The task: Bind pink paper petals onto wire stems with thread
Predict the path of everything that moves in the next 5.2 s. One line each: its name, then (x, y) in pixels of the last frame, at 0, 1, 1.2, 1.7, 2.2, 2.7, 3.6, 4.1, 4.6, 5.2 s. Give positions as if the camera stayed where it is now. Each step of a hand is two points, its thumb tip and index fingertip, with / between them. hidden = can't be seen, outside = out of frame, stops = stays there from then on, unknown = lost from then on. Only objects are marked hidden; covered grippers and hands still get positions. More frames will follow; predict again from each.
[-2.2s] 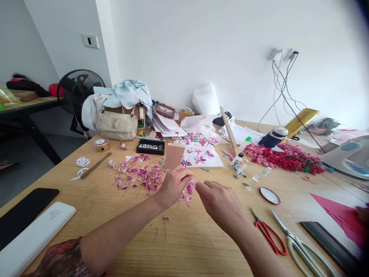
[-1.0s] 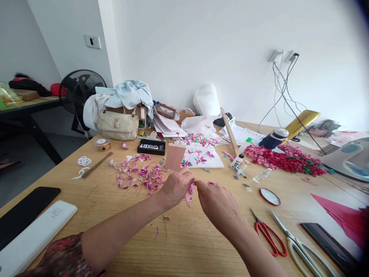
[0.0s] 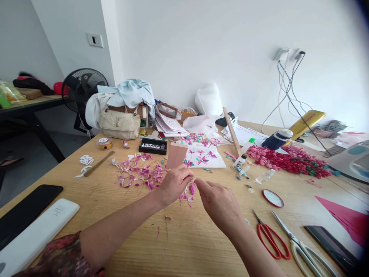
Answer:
thin wire stem with paper petal and thread: (193, 180) (193, 180) (199, 187) (193, 179) (199, 182) (195, 182) (201, 188) (195, 182) (195, 181) (198, 182)
left hand: (194, 177)/(196, 180) (194, 179)/(196, 184) (198, 188)/(199, 192) (193, 176)/(195, 179) (199, 182)/(199, 186) (196, 183)/(198, 188) (199, 188)/(198, 192) (194, 180)/(195, 183) (195, 178)/(194, 181) (196, 185)/(195, 187)
right hand: (202, 187)/(196, 189) (201, 185)/(199, 191) (201, 182)/(201, 189) (200, 186)/(197, 192) (199, 180)/(200, 187) (202, 185)/(200, 191) (203, 182)/(203, 190) (200, 187)/(198, 195) (197, 183)/(195, 190) (199, 178)/(199, 185)

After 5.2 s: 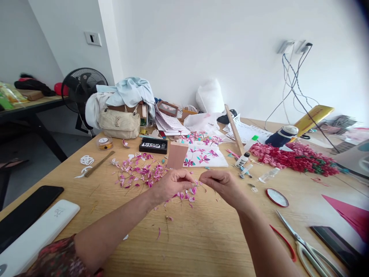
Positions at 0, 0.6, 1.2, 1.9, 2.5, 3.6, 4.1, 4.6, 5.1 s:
thin wire stem with paper petal and thread: (199, 183) (200, 185) (194, 180) (191, 180) (196, 180) (195, 181) (193, 168) (199, 171) (192, 167)
left hand: (197, 186)/(196, 187) (196, 185)/(197, 188) (193, 177)/(194, 180) (191, 176)/(193, 179) (199, 180)/(195, 182) (193, 179)/(195, 183) (195, 165)/(193, 167) (199, 173)/(197, 174) (190, 163)/(191, 165)
right hand: (200, 179)/(200, 186) (202, 179)/(201, 188) (199, 185)/(196, 192) (197, 186)/(195, 192) (196, 180)/(194, 185) (200, 186)/(198, 194) (195, 170)/(192, 176) (202, 166)/(200, 172) (197, 173)/(197, 182)

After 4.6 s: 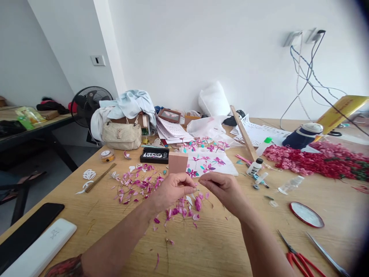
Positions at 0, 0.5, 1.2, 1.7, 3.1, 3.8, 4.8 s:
thin wire stem with paper petal and thread: (197, 186) (189, 181) (188, 185) (195, 188) (188, 184) (192, 183) (188, 182)
left hand: (197, 189)/(195, 190) (187, 177)/(188, 179) (190, 178)/(189, 180) (193, 188)/(196, 192) (190, 180)/(189, 182) (192, 184)/(191, 184) (188, 180)/(188, 181)
right hand: (201, 181)/(199, 187) (194, 189)/(195, 201) (200, 193)/(198, 202) (203, 190)/(199, 198) (193, 188)/(190, 194) (194, 184)/(192, 190) (191, 188)/(189, 193)

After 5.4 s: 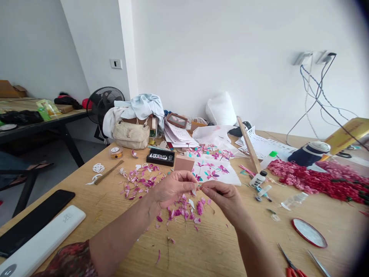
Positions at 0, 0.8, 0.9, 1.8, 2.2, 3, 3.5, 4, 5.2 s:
thin wire stem with paper petal and thread: (199, 185) (197, 183) (196, 183) (195, 179) (193, 179) (197, 184) (197, 185) (197, 186) (196, 190)
left hand: (199, 187)/(196, 186) (198, 184)/(196, 184) (197, 182)/(196, 182) (197, 178)/(195, 180) (193, 179)/(192, 181) (197, 186)/(198, 186) (200, 191)/(198, 185) (195, 183)/(196, 185) (189, 179)/(194, 185)
right hand: (202, 188)/(198, 193) (200, 188)/(197, 193) (199, 189)/(195, 194) (198, 180)/(198, 183) (194, 180)/(195, 183) (198, 183)/(200, 187) (198, 185)/(199, 189) (198, 186)/(200, 190) (197, 191)/(198, 196)

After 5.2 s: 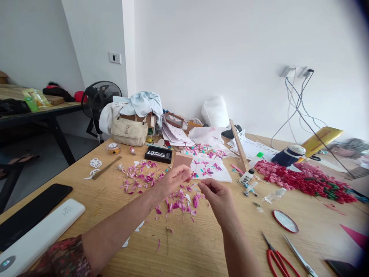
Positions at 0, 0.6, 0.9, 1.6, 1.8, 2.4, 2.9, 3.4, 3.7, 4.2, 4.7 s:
left hand: (192, 172)/(195, 178) (187, 180)/(184, 183) (195, 177)/(197, 180) (200, 184)/(198, 183) (200, 184)/(199, 184) (197, 184)/(198, 185) (196, 184)/(196, 186) (192, 182)/(194, 185) (193, 189)/(196, 195) (195, 185)/(195, 188) (199, 190)/(199, 192)
right hand: (198, 183)/(198, 189) (200, 183)/(199, 187) (198, 183)/(197, 187) (198, 182)/(196, 185) (198, 183)/(196, 185) (198, 183)/(195, 185) (197, 183)/(195, 186) (195, 186)/(191, 189) (197, 188)/(194, 195) (196, 192)/(193, 198) (200, 189)/(199, 195)

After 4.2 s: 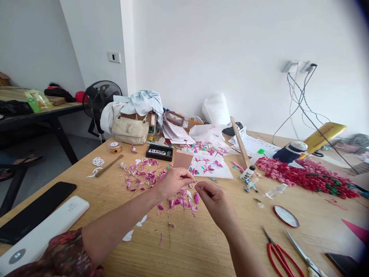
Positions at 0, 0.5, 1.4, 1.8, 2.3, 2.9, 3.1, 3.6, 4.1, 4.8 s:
thin wire stem with paper petal and thread: (195, 182) (199, 184) (195, 183) (201, 186) (204, 193) (204, 194) (201, 187) (205, 194) (199, 188) (199, 191)
left hand: (195, 181)/(196, 184) (200, 185)/(199, 188) (195, 182)/(196, 185) (201, 187)/(200, 189) (202, 192)/(202, 195) (200, 193)/(202, 197) (201, 188)/(200, 190) (201, 194)/(202, 198) (198, 188)/(199, 192) (198, 192)/(199, 197)
right hand: (197, 188)/(194, 194) (201, 185)/(199, 191) (200, 192)/(196, 197) (203, 188)/(201, 193) (206, 187)/(204, 192) (207, 190)/(204, 195) (204, 189)/(202, 194) (207, 189)/(205, 195) (203, 192)/(200, 201) (204, 192)/(202, 201)

